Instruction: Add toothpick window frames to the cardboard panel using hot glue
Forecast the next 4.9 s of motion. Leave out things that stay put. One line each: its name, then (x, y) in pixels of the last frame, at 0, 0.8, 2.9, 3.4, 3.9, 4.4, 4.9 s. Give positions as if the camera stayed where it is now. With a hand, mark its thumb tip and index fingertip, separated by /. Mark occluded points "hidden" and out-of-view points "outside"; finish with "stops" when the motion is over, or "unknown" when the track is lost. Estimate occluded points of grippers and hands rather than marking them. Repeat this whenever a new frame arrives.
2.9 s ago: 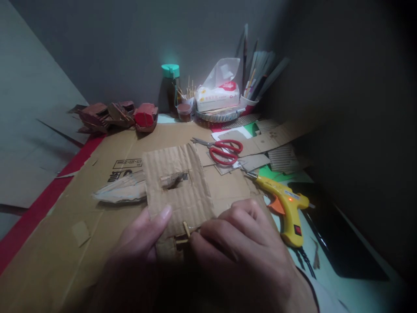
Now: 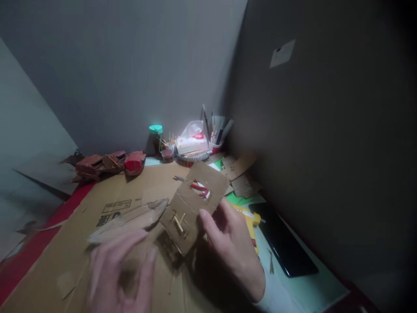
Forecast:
cardboard panel with two window cutouts: (192, 207) (167, 209) hidden (151, 267) (153, 277) (158, 264) (179, 297)
T-shaped toothpick window frame: (179, 223) hidden hidden hidden outside (153, 297) outside
left hand: (150, 245)/(142, 233) (158, 238)/(157, 234) unknown
right hand: (202, 211)/(204, 218) (153, 262)/(159, 241) (193, 217)/(190, 222) (170, 222)/(159, 203) (171, 218)/(171, 225) (190, 197)/(184, 198) (219, 219)/(214, 212)

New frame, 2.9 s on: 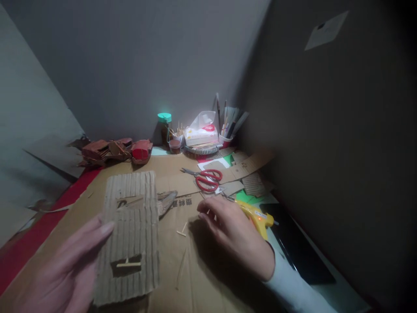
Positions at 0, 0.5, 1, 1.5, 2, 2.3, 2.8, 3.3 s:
cardboard panel with two window cutouts: hidden (164, 269) (166, 278) (168, 261) (193, 302) outside (177, 232) (168, 251)
T-shaped toothpick window frame: hidden hidden outside (163, 297) outside outside (173, 195) (165, 213)
right hand: (204, 214)/(201, 219) (185, 220)/(174, 198) (185, 215)/(184, 222) (207, 194)/(198, 193) (240, 222)/(232, 213) (216, 260)/(216, 262) (202, 255)/(212, 258) (188, 258)/(198, 272)

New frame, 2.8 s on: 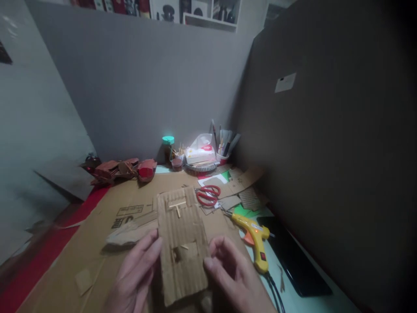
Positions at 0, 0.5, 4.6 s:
cardboard panel with two window cutouts: (182, 239) (174, 256) (149, 236)
yellow hot glue gun: (254, 234) (254, 234) (235, 231)
T-shaped toothpick window frame: (178, 207) (171, 222) (144, 208)
left hand: (162, 238)/(163, 226) (166, 241)/(173, 231) (144, 232)/(146, 233)
right hand: (203, 256)/(212, 262) (192, 261)/(200, 276) (241, 243)/(228, 245)

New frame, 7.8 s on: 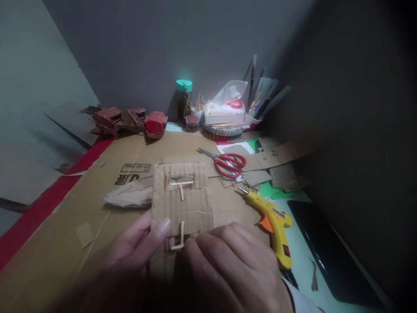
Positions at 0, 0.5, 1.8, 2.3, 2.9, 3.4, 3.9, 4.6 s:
cardboard panel with two window cutouts: (181, 217) (182, 217) (190, 224) (186, 243) (188, 241) (188, 243) (189, 246) (194, 237)
T-shaped toothpick window frame: (181, 185) (183, 187) (189, 195) (183, 211) (185, 211) (183, 213) (185, 213) (190, 205)
T-shaped toothpick window frame: (180, 242) (181, 239) (188, 251) (185, 274) (190, 271) (191, 271) (190, 271) (193, 258)
left hand: (177, 211)/(179, 207) (177, 212)/(178, 203) (188, 220)/(180, 203) (191, 231)/(176, 208) (194, 239)/(175, 212) (195, 238)/(184, 215) (190, 236)/(185, 201) (196, 232)/(184, 205)
right hand: (201, 259)/(184, 251) (196, 254)/(182, 246) (195, 233)/(199, 194) (196, 241)/(198, 200) (204, 237)/(200, 203) (202, 240)/(198, 208) (205, 240)/(198, 211) (210, 233)/(201, 210)

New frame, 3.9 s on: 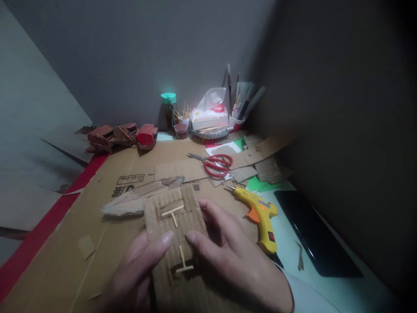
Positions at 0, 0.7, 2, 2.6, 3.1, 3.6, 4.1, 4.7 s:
cardboard panel with two window cutouts: (178, 241) (182, 233) (195, 211) (194, 225) (164, 260) (164, 257) (155, 238) (160, 230)
T-shaped toothpick window frame: (173, 213) (177, 206) (196, 183) (194, 207) (168, 210) (141, 214) (134, 216) (140, 217)
T-shaped toothpick window frame: (184, 265) (186, 256) (194, 224) (192, 231) (164, 268) (171, 284) (178, 250) (184, 238)
right hand: (190, 233)/(184, 209) (193, 226)/(185, 207) (209, 207)/(205, 184) (219, 219)/(213, 202) (197, 255)/(180, 255) (212, 256)/(187, 236) (200, 235)/(191, 204) (199, 221)/(193, 201)

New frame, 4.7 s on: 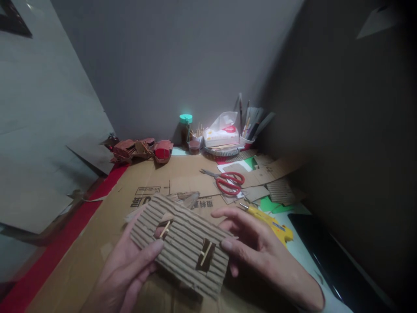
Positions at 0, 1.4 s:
cardboard panel with two window cutouts: (184, 243) (201, 260)
T-shaped toothpick window frame: (166, 229) (194, 227)
T-shaped toothpick window frame: (206, 254) (204, 291)
left hand: (165, 231)/(151, 205) (199, 263)/(189, 243)
right hand: (221, 237)/(213, 217) (209, 277)/(201, 242)

